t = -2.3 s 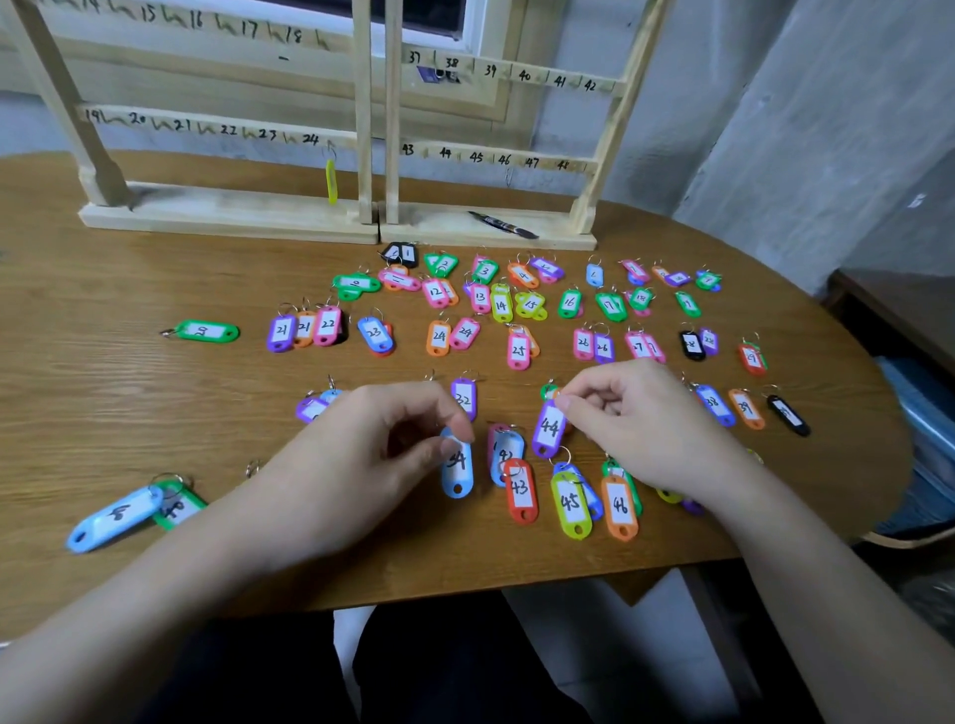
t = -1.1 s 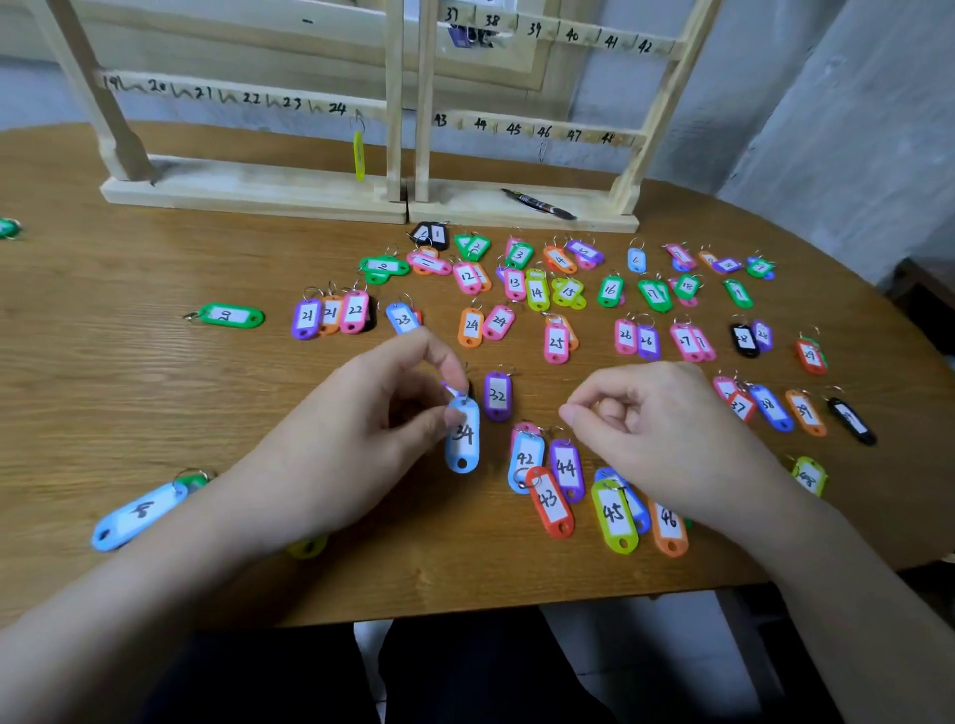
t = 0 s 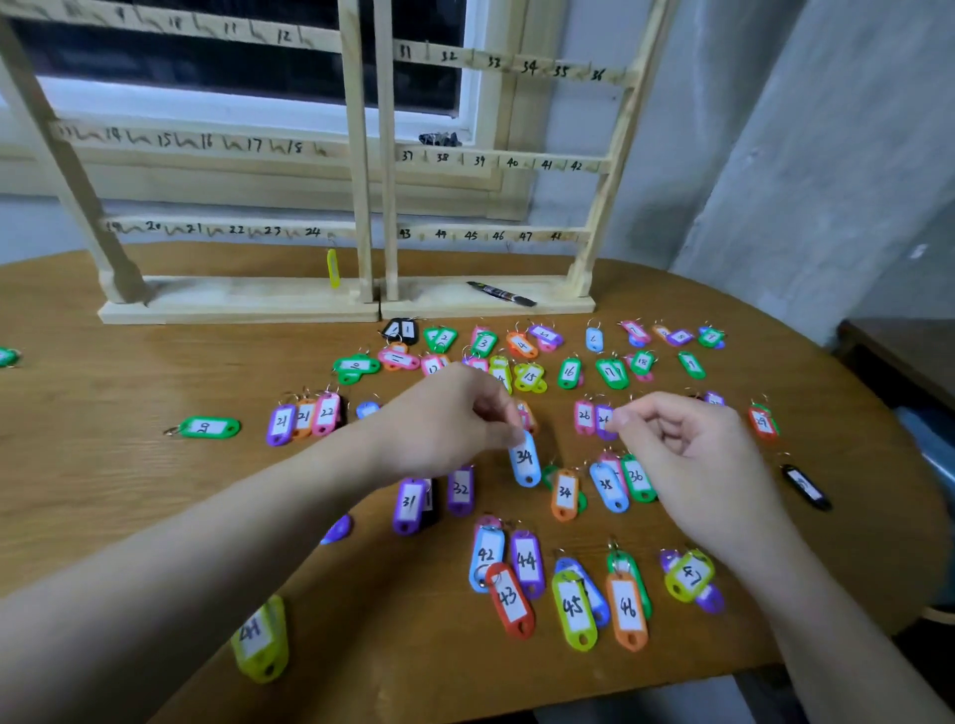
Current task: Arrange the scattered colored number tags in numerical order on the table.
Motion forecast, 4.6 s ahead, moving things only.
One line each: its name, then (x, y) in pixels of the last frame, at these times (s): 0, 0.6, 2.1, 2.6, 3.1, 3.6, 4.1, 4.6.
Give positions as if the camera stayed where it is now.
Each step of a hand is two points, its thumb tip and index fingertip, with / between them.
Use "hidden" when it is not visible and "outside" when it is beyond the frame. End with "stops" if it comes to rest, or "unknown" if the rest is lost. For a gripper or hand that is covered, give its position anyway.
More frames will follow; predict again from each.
light blue tag 34: (524, 458) (554, 486) hidden hidden hidden (547, 490) stops
green tag 19: hidden hidden outside (32, 370) (187, 371) (342, 427) (534, 455) (697, 504)
black tag 32: hidden hidden outside outside outside (234, 417) (396, 469) (493, 484)
left hand: (522, 433)/(517, 437) (551, 444)/(549, 443) outside outside (2, 396)/outside (238, 425)/(241, 418) (358, 442)/(393, 492) (464, 469)/(476, 460)
right hand: (615, 414)/(609, 443) (660, 433)/(653, 462) outside/(4, 347) (58, 363)/(57, 360) (209, 376)/(215, 369) (358, 401)/(337, 414) (546, 437)/(522, 431) (703, 473)/(673, 458)

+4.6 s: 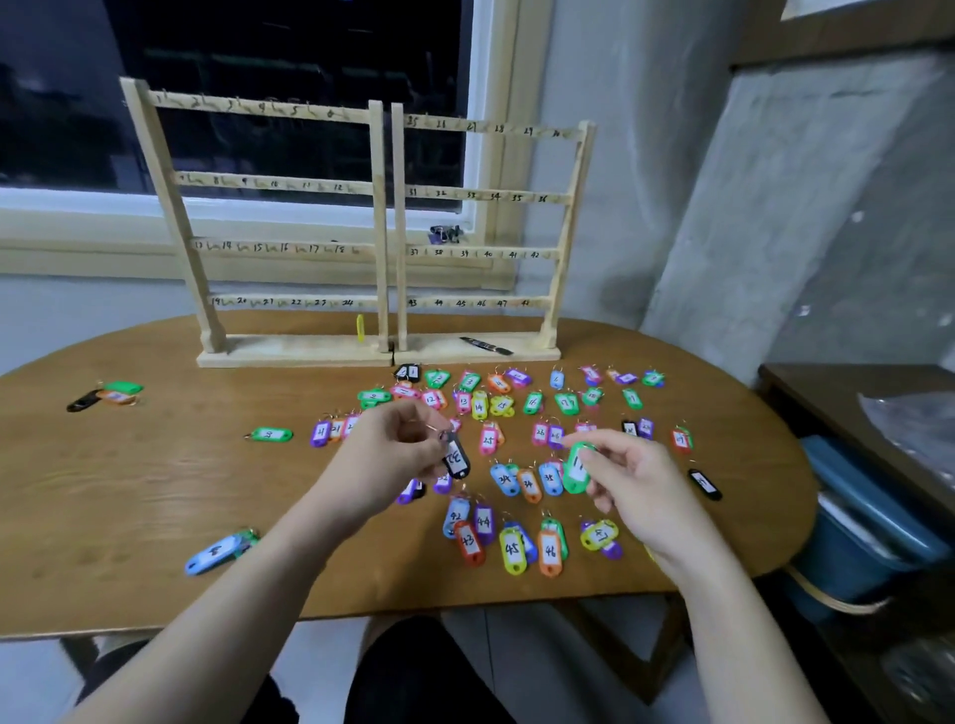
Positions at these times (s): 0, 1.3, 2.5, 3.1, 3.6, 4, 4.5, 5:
green tag 19: (577, 467) (546, 468) (549, 475) (560, 469) (521, 416) (604, 390) (624, 401) (624, 401)
black tag 32: (454, 457) (434, 440) (462, 483) (462, 472) stops
left hand: (435, 446)/(441, 439) (429, 423)/(427, 425) (496, 448)/(507, 450) (484, 441)/(492, 441) (402, 421)/(410, 417) (455, 401)/(451, 405) (455, 399)/(454, 404) (240, 435)/(235, 434)
right hand: (583, 449)/(561, 438) (550, 455)/(543, 444) (552, 464)/(549, 456) (574, 455)/(567, 452) (528, 400)/(524, 402) (609, 376)/(608, 378) (617, 371)/(613, 374) (366, 366)/(365, 375)

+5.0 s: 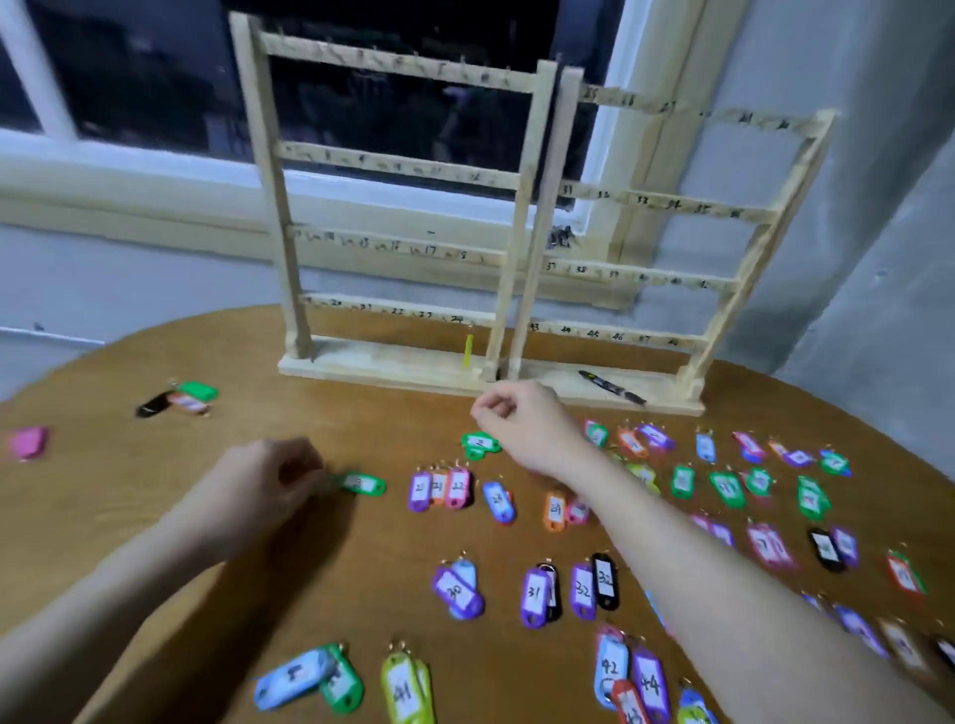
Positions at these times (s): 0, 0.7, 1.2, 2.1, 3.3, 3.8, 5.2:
black tag 20: (154, 405) (132, 401) (134, 404) (152, 388) (355, 411) (370, 464) (392, 472)
orange tag 38: (188, 403) (177, 401) (186, 407) (216, 383) (474, 402) (521, 480) (725, 635)
left hand: (321, 483)/(318, 487) (160, 409)/(129, 405) (148, 413)/(140, 413) (147, 402)/(149, 401) (363, 404)/(345, 422) (366, 447)/(344, 475) (562, 521)/(557, 522)
right hand: (479, 410)/(476, 420) (183, 419)/(200, 402) (189, 404)/(202, 392) (244, 371)/(211, 368) (484, 390)/(473, 381) (529, 458)/(515, 450) (731, 603)/(725, 596)

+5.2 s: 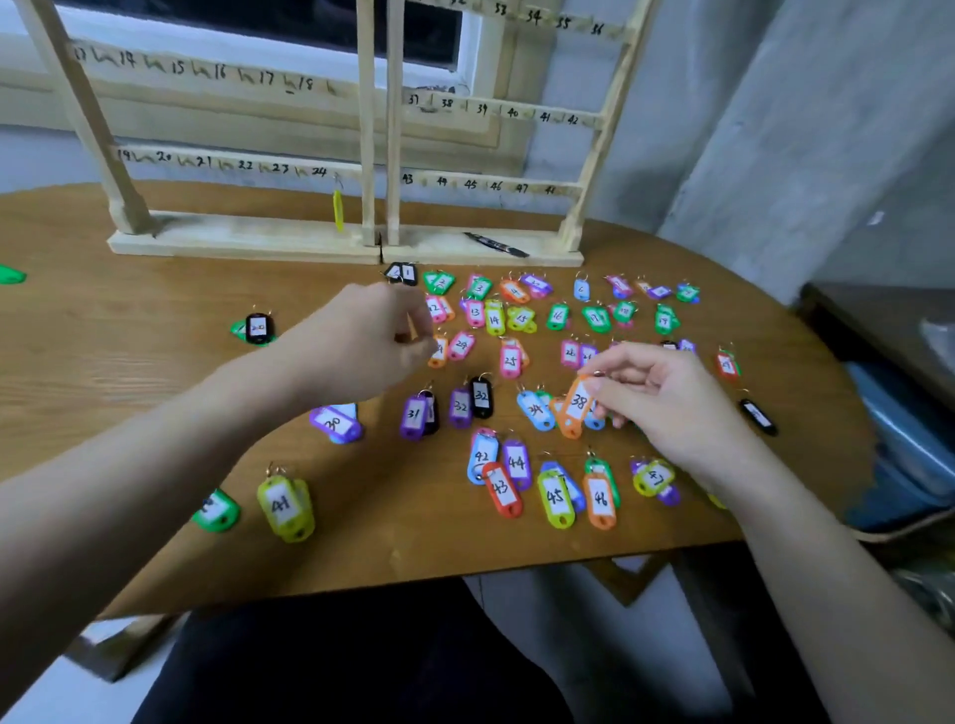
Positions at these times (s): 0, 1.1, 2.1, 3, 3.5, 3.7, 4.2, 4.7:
orange tag 38: (576, 405) (679, 392) (686, 399) stops
pink tag 44: outside outside outside outside outside outside outside (257, 256)
green tag 43: (10, 275) (10, 275) (10, 275) (10, 275) outside (25, 279) (102, 257) (357, 292)
left hand: (435, 339)/(430, 340) (534, 391)/(532, 391) (452, 375)/(450, 373) outside outside outside outside (223, 268)/(230, 260)
right hand: (586, 386)/(579, 379) (687, 370)/(683, 375) (629, 328)/(625, 337) (99, 280)/(95, 288) outside/(23, 277) (20, 260)/(35, 284) (106, 249)/(98, 264) (357, 303)/(368, 315)

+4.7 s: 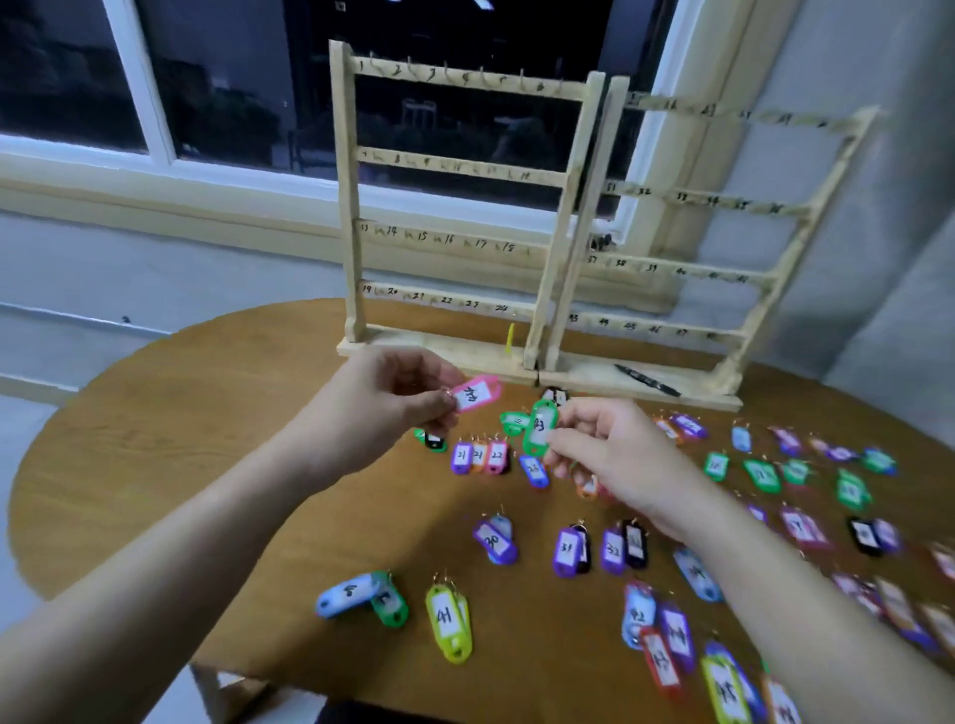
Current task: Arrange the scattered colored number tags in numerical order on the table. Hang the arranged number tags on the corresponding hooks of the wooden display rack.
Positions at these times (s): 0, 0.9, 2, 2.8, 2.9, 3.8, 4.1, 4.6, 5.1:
pink tag 44: (475, 394) (649, 613) (557, 604) (681, 599) (688, 610) (696, 624) stops
green tag 43: (540, 428) (760, 619) (670, 668) (674, 679) (674, 679) (674, 679) (674, 679) hidden hidden
left hand: (448, 401)/(455, 395) (631, 579)/(635, 584) (563, 570)/(570, 579) (681, 569)/(685, 571) (692, 578)/(697, 582) (571, 485)/(585, 493) (466, 450)/(480, 453) (399, 409)/(407, 408) (406, 391)/(409, 393)
right hand: (540, 439)/(552, 454) (752, 612)/(760, 602) (667, 629)/(668, 640) (745, 600)/(741, 613) (755, 605)/(750, 615) (719, 514)/(715, 526) (619, 452)/(616, 468) (514, 387)/(518, 381) (504, 339)/(503, 342)

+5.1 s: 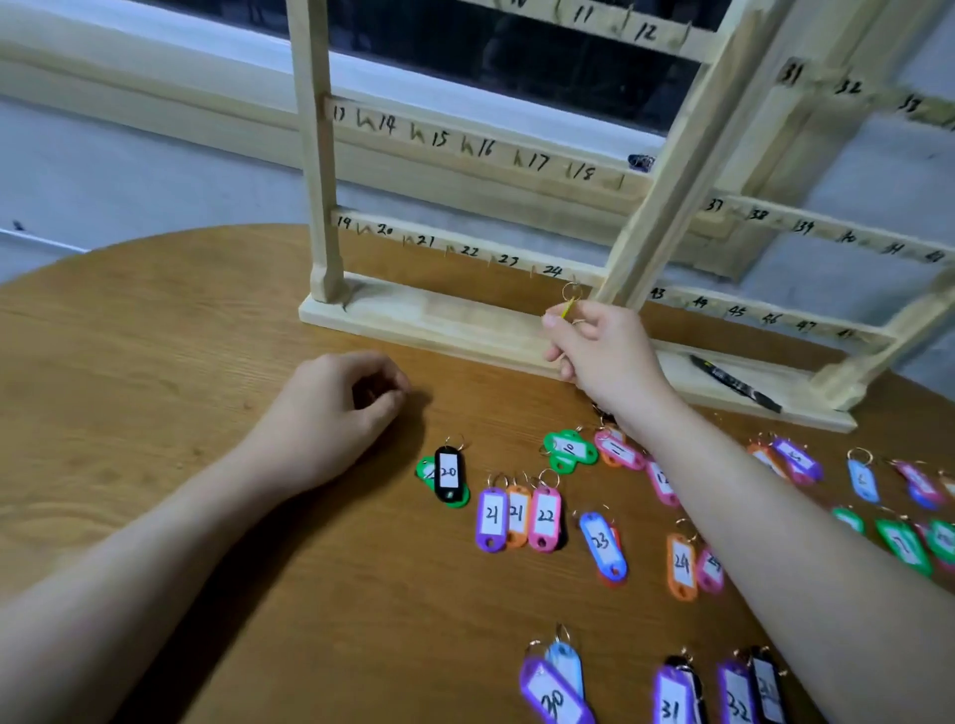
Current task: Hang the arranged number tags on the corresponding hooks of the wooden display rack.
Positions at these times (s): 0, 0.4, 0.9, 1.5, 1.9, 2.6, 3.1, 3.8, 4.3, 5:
yellow tag 6: (567, 311) (584, 313) (541, 387) (466, 415) (470, 422) (544, 464) (865, 536) (876, 475) stops
left hand: (401, 393)/(406, 397) (403, 403)/(412, 404) (410, 404)/(424, 406) (419, 395)/(434, 405) (451, 402)/(448, 430) (523, 454)/(513, 453) (745, 489)/(757, 487) (664, 404)/(671, 404) (577, 387)/(575, 385) (609, 399)/(600, 395)
right hand: (549, 315)/(545, 319) (577, 323)/(554, 315) (486, 394)/(526, 427) (467, 407)/(453, 427) (488, 431)/(448, 425) (559, 465)/(557, 479) (873, 544)/(884, 559) (883, 459)/(879, 476) (697, 399)/(693, 409) (616, 404)/(626, 397)

